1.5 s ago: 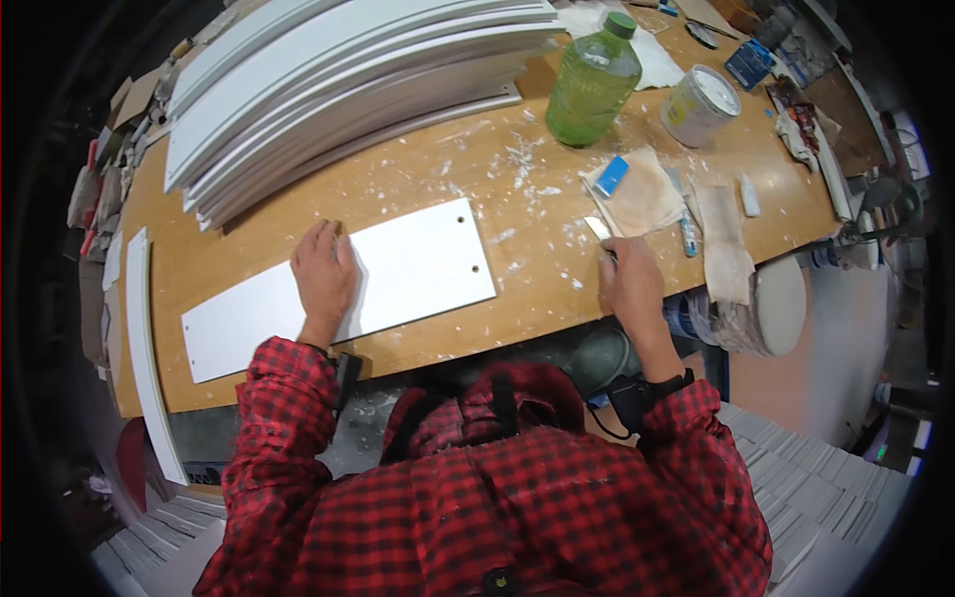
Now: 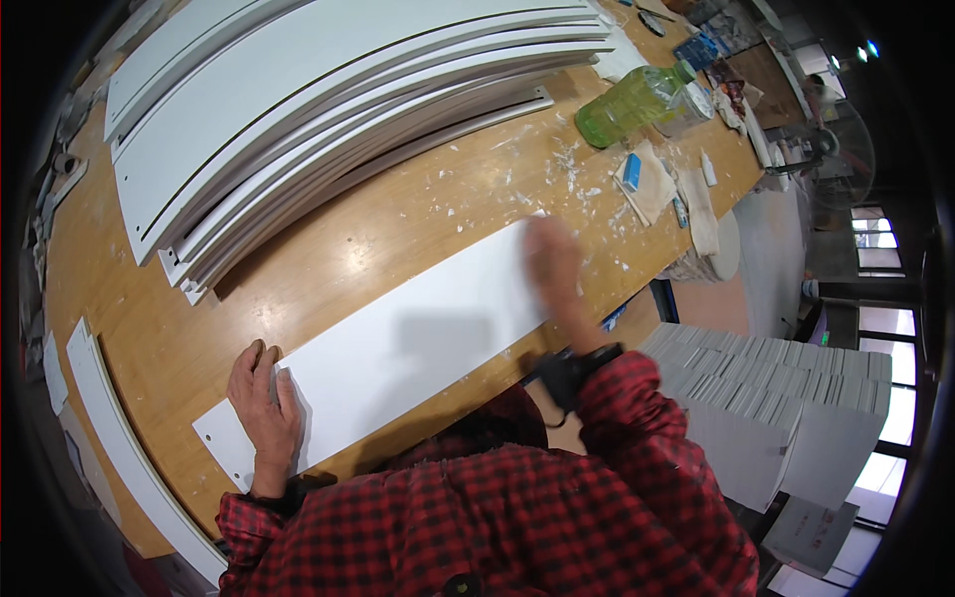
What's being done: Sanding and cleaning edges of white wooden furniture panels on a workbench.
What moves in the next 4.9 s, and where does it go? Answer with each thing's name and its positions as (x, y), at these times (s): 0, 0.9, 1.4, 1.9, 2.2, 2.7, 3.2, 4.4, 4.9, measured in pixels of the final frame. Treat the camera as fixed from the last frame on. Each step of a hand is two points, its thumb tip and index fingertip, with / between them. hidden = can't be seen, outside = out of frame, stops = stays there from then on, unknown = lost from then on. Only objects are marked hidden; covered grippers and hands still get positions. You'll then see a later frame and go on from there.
white wooden panel with drilled holes: hidden (412, 327) (403, 341) (383, 385) (361, 411) (360, 387) (361, 374) (346, 357) (348, 360)
small metal scraper blade: hidden (548, 198) (491, 227) (267, 383) (235, 415) (275, 476) (238, 430) (241, 422) (223, 382)
right hand: (523, 240)/(524, 239) (555, 216)/(554, 202) (489, 249)/(483, 237) (284, 392)/(278, 383) (252, 422)/(238, 415) (281, 471)/(271, 468) (263, 446)/(253, 443) (256, 429)/(248, 426) (239, 384)/(235, 375)

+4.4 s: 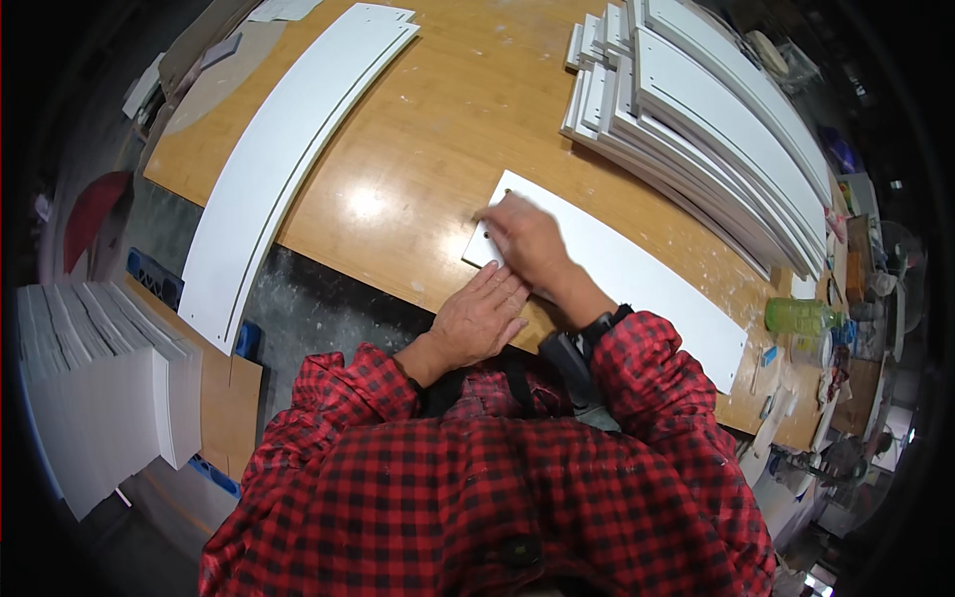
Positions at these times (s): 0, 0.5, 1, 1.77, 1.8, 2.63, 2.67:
white wooden panel with drilled holes: (621, 272) (622, 274) (627, 285) (628, 306) (628, 308) (631, 326) (624, 321)
small metal scraper blade: (479, 215) (493, 182) (547, 184) (641, 268) (667, 285) (678, 352) (663, 352)
left hand: (521, 323)/(524, 288) (520, 319)/(527, 285) (511, 321)/(525, 287) (529, 217)/(535, 192) (519, 220)/(526, 195) (416, 266)/(400, 242) (418, 268)/(402, 243)
right hand: (482, 233)/(477, 223) (504, 198)/(506, 191) (553, 203)/(556, 197) (629, 279)/(631, 272) (654, 297)/(656, 291) (673, 368)/(675, 362) (658, 367)/(661, 361)

